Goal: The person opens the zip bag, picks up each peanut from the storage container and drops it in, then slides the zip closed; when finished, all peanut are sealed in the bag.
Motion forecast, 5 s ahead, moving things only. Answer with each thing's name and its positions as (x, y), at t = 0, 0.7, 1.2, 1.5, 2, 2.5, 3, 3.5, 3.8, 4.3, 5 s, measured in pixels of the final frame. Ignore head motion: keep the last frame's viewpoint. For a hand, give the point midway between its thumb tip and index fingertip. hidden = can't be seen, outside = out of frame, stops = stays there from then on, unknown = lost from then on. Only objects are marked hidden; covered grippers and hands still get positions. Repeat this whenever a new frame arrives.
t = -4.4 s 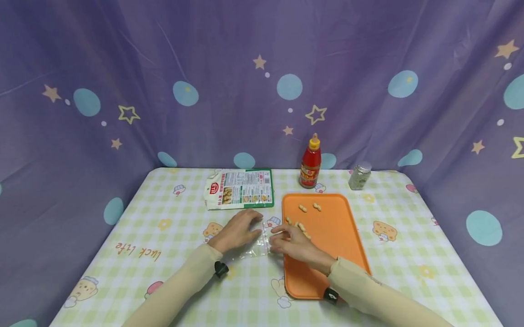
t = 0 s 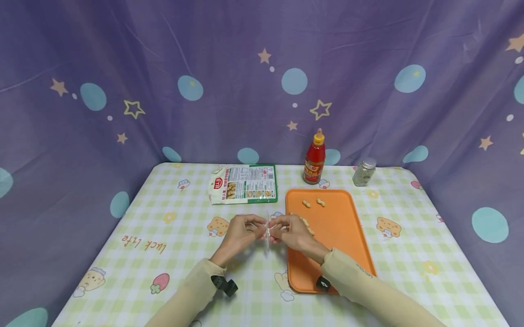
right hand: (263, 230) (264, 232) (268, 230) (268, 227) (265, 224) (268, 223) (270, 222) (263, 223) (262, 220) (264, 214) (300, 196)

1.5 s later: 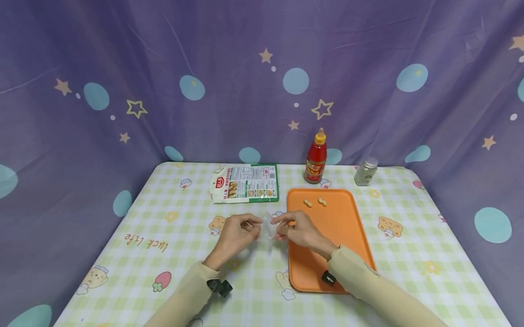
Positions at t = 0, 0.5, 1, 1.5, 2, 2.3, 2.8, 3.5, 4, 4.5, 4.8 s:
left hand: (255, 225) (268, 222) stops
right hand: (269, 226) (266, 223) (269, 223) (271, 221) (264, 222) (263, 219) (266, 213) (301, 195) (314, 195) (314, 201) (312, 200)

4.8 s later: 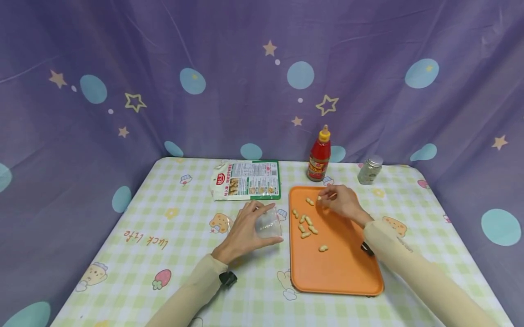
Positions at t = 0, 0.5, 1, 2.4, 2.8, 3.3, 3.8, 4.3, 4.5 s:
peanut in shell: (320, 198) (300, 210) (282, 223) hidden hidden hidden hidden hidden hidden
peanut in shell: (309, 202) (309, 202) (309, 202) hidden (309, 201) (308, 199) (303, 202) (295, 210) (290, 214)
right hand: (315, 199) (294, 213) (276, 225) (297, 209) (305, 202) (302, 201) (298, 203) (289, 212) (285, 216)

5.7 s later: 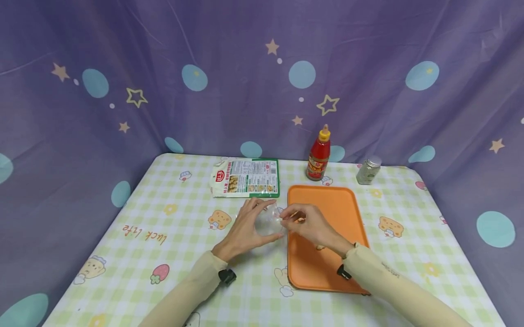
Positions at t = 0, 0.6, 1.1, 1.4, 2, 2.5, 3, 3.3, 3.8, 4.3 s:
peanut in shell: (311, 228) (311, 228) (311, 226) (309, 227) (311, 226) (305, 224) (289, 220) (282, 220) (278, 220) hidden
right hand: (275, 220) (302, 218) (306, 228) (305, 228) (307, 226) (300, 225) (283, 222) (277, 222) (273, 224) (283, 221)

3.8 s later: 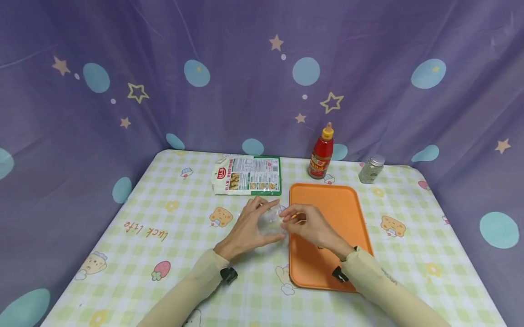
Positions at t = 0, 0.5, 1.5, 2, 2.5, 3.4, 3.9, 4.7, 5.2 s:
peanut in shell: hidden hidden (308, 217) (308, 216) (309, 214) (284, 223) (280, 224) hidden hidden
right hand: (275, 222) (285, 220) (303, 218) (304, 218) (304, 216) (278, 225) (276, 227) (290, 222) (300, 227)

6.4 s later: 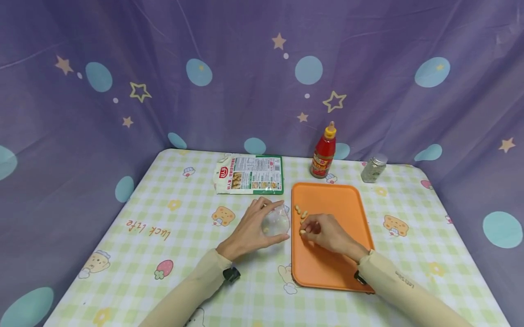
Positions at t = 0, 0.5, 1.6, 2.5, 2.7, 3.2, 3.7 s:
peanut in shell: (303, 232) (301, 222) (282, 221) hidden hidden hidden hidden
right hand: (297, 234) (294, 224) (276, 224) (295, 221) (305, 225) (319, 239) (313, 247)

